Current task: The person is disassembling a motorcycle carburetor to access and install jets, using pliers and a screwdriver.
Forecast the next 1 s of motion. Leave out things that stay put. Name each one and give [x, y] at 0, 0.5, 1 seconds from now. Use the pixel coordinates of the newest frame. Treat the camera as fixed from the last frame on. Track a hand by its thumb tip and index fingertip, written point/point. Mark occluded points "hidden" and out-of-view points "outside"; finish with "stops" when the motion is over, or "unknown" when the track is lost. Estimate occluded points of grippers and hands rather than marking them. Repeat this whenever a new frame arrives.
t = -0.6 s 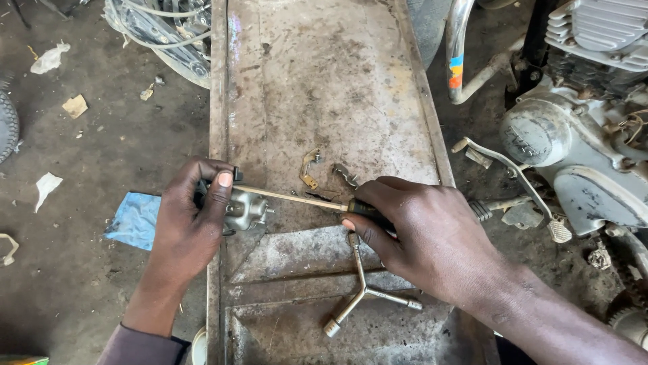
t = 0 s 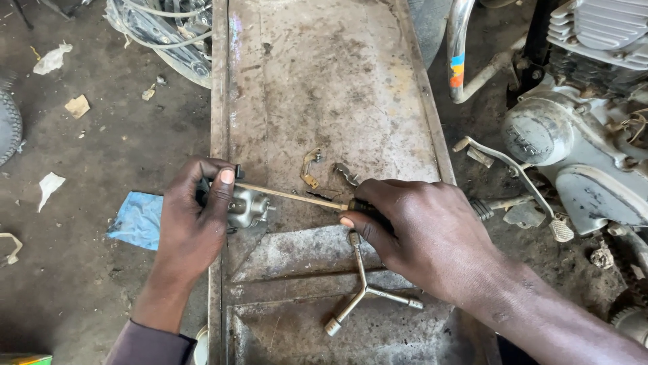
black-handled screwdriver: [329, 204] [329, 203] [333, 191]
left hand: [231, 173]/[231, 185] [260, 216]/[234, 179] [267, 220]/[232, 176]
right hand: [344, 218]/[372, 220] [345, 219]/[373, 217] [353, 206]/[375, 203]

